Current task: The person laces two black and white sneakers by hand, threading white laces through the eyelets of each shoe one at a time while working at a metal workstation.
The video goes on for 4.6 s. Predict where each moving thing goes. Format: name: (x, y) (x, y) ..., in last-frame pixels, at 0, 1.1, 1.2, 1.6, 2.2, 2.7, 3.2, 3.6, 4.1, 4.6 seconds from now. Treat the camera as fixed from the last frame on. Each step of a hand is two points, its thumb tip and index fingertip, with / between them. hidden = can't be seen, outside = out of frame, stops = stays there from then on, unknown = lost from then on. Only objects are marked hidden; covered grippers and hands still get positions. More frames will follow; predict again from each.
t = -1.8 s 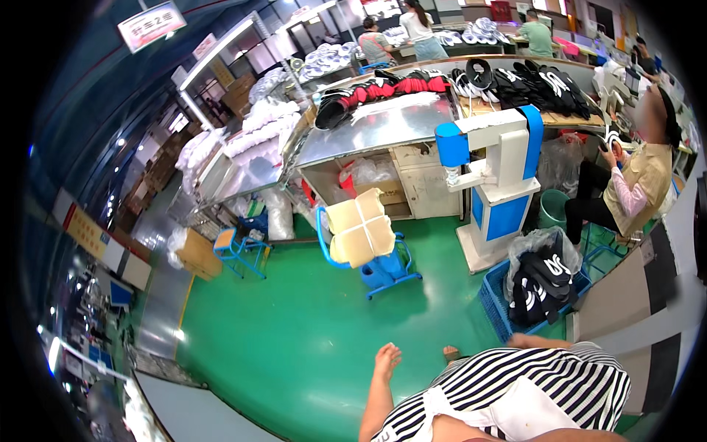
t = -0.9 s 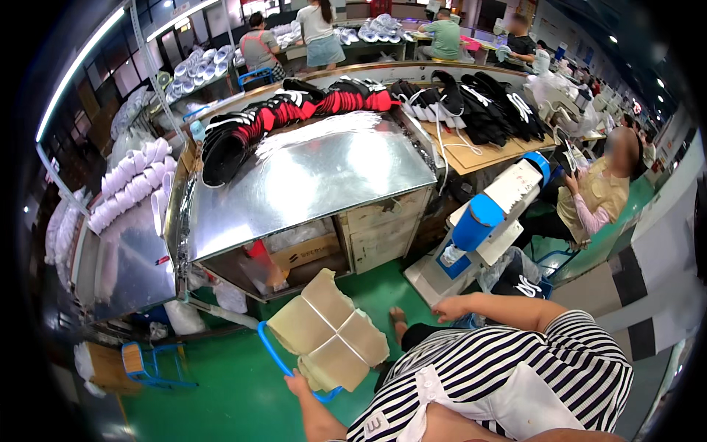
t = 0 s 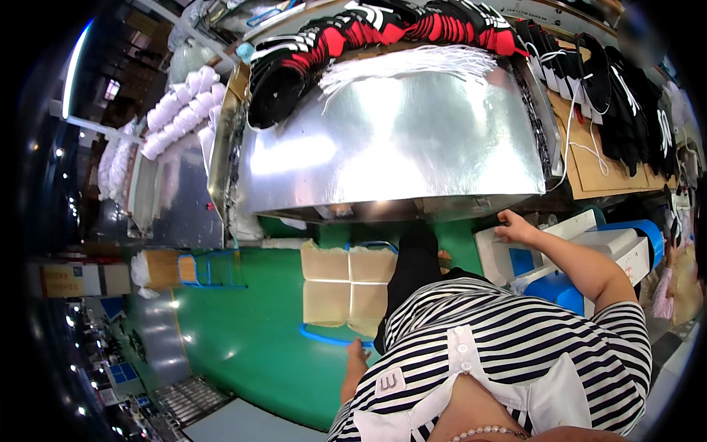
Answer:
wooden drawer: (470, 206) hidden hidden (461, 206) (471, 228) (461, 231) stops
bundle of white shoelaces: (409, 63) (409, 63) (409, 63) (409, 63) (409, 63) (409, 63) (409, 63) (387, 63) (395, 86) (409, 118)
left hand: (363, 340)/(361, 340) (433, 242)/(443, 236) (430, 245)/(439, 239) (415, 257)/(426, 250) (424, 272)/(437, 264) (420, 270)/(433, 265) (394, 257)/(412, 246) (361, 94)/(350, 69) (364, 108)/(359, 86) (319, 95)/(310, 67)
right hand: (494, 232)/(496, 219) (474, 221)/(469, 224) (475, 220)/(472, 222) (475, 221)/(473, 226) (473, 240)/(471, 235) (454, 234)/(449, 224) (455, 236)/(458, 234) (444, 142)/(447, 135) (429, 88)/(434, 74) (398, 93)/(389, 84)

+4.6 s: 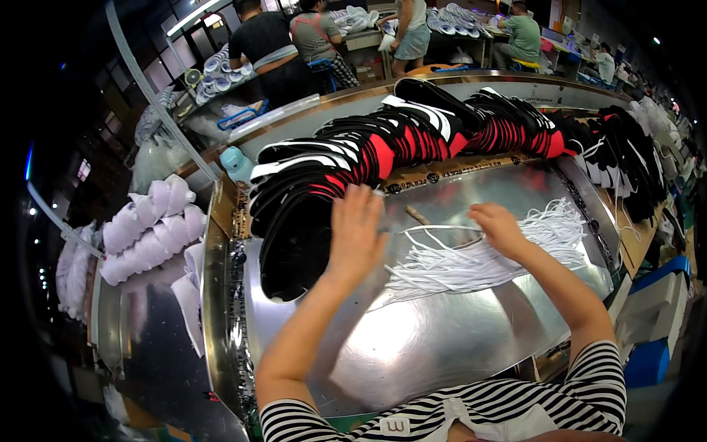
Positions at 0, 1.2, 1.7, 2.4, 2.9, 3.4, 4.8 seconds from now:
stack of black, white and red shoe uppers: (304, 213) (312, 208) (312, 209) (430, 197) (420, 203) stops
black and white sneaker upper: hidden hidden hidden hidden (374, 239) (292, 288) (394, 341)
small lacing awl: (419, 217) hidden hidden hidden hidden (394, 309) (457, 331)
left hand: (385, 238)/(378, 195) (316, 192)/(331, 167) (307, 206)/(323, 177) (441, 201)/(467, 193) (332, 264)/(311, 252) (228, 301)/(217, 295) (411, 325)/(424, 329)
right hand: (481, 227)/(471, 216) (402, 168)/(404, 162) (369, 168)/(387, 150) (517, 212)/(525, 200) (500, 260)/(497, 250) (393, 307)/(393, 302) (431, 332)/(428, 332)

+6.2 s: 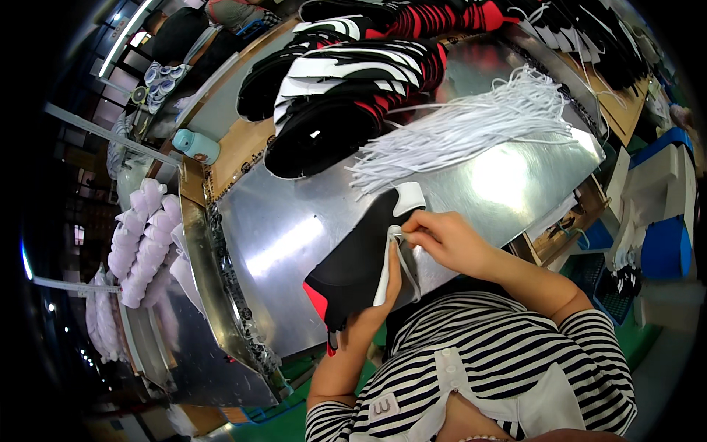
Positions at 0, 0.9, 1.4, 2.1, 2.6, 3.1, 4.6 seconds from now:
black and white sneaker upper: (362, 261) (353, 233) (352, 222) (374, 228) (373, 231) stops
white shoelace: (407, 263) (399, 254) (386, 248) (432, 238) (417, 219) (407, 213) (396, 208)
small lacing awl: hidden (420, 173) (445, 216) (477, 233) (433, 196) (410, 173) (404, 236)
left hand: (396, 248)/(389, 229) (356, 236)/(354, 229) (365, 237)/(360, 233) (387, 242)/(385, 231) (382, 228)/(382, 221) (400, 225)/(389, 228) (397, 248)/(400, 229)
right hand: (410, 237)/(408, 231) (398, 186)/(405, 172) (419, 215)/(418, 213) (453, 242)/(450, 243) (409, 211)/(404, 204) (396, 179)/(393, 166) (407, 238)/(413, 226)

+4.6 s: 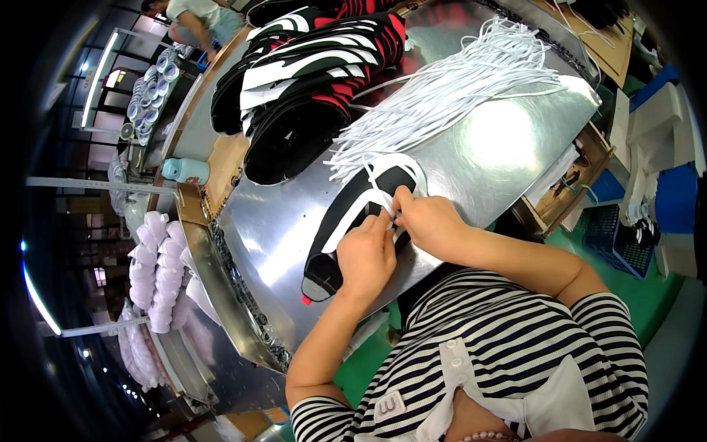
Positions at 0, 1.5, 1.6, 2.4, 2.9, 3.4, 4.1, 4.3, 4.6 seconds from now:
black and white sneaker upper: (362, 223) (374, 221) (374, 221) (383, 203) (373, 196) (381, 215) (386, 203) (386, 205) (390, 213)
white shoelace: (382, 192) (420, 237) (419, 236) (324, 235) (398, 207) (406, 214) (420, 218) (420, 221) (428, 240)
small lacing awl: (395, 219) (447, 168) (444, 167) (463, 151) (444, 165) (414, 170) (421, 193) hidden hidden
left hand: (389, 233)/(390, 213) (378, 218)/(380, 218) (380, 218)/(383, 218) (213, 315)/(214, 317) (377, 185)/(376, 180) (376, 182)/(393, 202) (394, 200)/(394, 207) (398, 201)/(400, 206) (404, 209)/(406, 215)
right hand: (399, 221)/(404, 207) (426, 185)/(439, 174) (426, 186)/(439, 174) (441, 162)/(454, 155) (420, 177)/(413, 166) (396, 188)/(397, 169) (420, 198)/(419, 188) (414, 198)/(415, 181) (408, 206)/(410, 186)

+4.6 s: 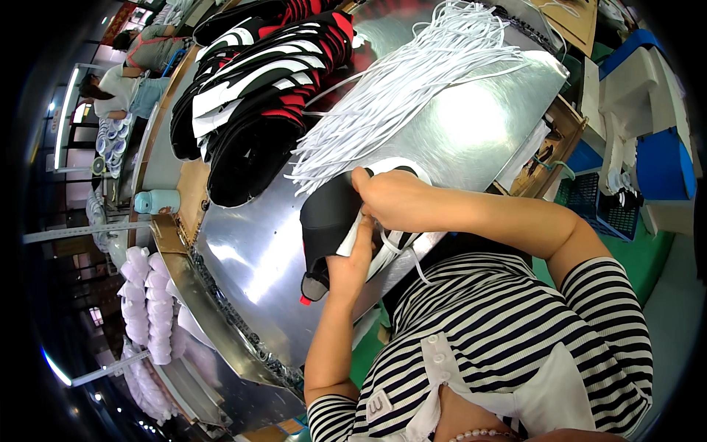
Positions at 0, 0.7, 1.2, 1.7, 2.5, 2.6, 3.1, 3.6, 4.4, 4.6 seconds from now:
white shoelace: (398, 243) (383, 230) (321, 245) (370, 233) (367, 220) (368, 220) (369, 218) (368, 220) (378, 210) (379, 209)
small lacing awl: hidden hidden hidden (377, 240) (382, 208) (383, 206) (384, 206) (382, 205) (391, 224) (392, 225)
left hand: (369, 215)/(372, 221) (362, 217)/(359, 219) (226, 367)/(226, 364) (376, 267)/(371, 262) (374, 234)/(353, 227) (378, 235)/(356, 226) (371, 238)/(361, 226) (376, 240)/(355, 223) (372, 230)/(358, 223) (374, 231)/(360, 223)
right hand: (373, 211)/(372, 191) (362, 184)/(361, 175) (361, 180)/(364, 169) (376, 249)/(373, 252) (360, 214)/(364, 220) (361, 214)/(364, 220) (363, 216)/(365, 221) (361, 216)/(365, 220) (392, 232)/(398, 222) (395, 230)/(400, 223)

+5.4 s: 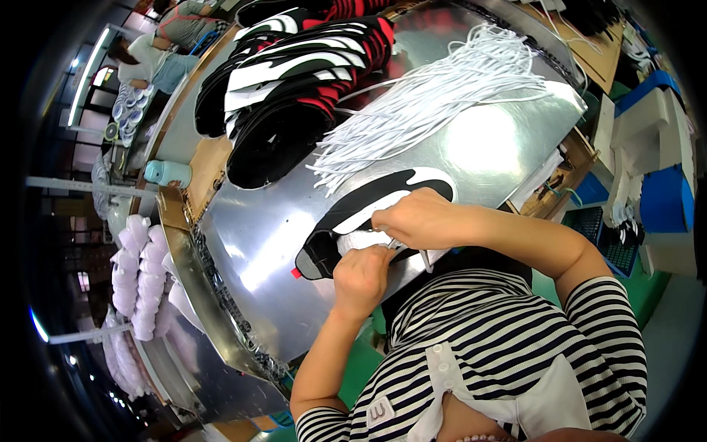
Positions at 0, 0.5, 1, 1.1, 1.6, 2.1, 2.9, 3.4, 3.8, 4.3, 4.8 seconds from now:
black and white sneaker upper: (373, 224) (380, 229) (375, 233) (375, 233) (378, 223) (390, 218) (389, 214) (393, 204) (387, 200) (385, 203) (390, 200)
white shoelace: (398, 242) (403, 222) (406, 233) (407, 236) (385, 242) (395, 237) (410, 208) (417, 207) (422, 220) (411, 191) (414, 185)
small lacing awl: (400, 194) (393, 169) (385, 206) (394, 218) hidden hidden (408, 171) (441, 224) (453, 231) (425, 172) (438, 216)
left hand: (393, 250)/(385, 251) (398, 258)/(377, 231) (380, 229)/(357, 215) (381, 231)/(356, 215) (370, 234)/(353, 212) (382, 227)/(367, 203) (362, 230)/(351, 207) (409, 229)/(400, 221) (397, 218)/(394, 203) (409, 223)/(395, 210) (413, 216)/(396, 210)
right hand: (391, 231)/(382, 225) (379, 184)/(369, 171) (393, 214)/(393, 205) (399, 221)/(402, 211) (382, 226)/(381, 208) (394, 221)/(392, 199) (416, 179)/(416, 169) (430, 227)/(437, 227) (430, 243)/(426, 238) (414, 176)/(413, 164) (438, 221)/(440, 215)

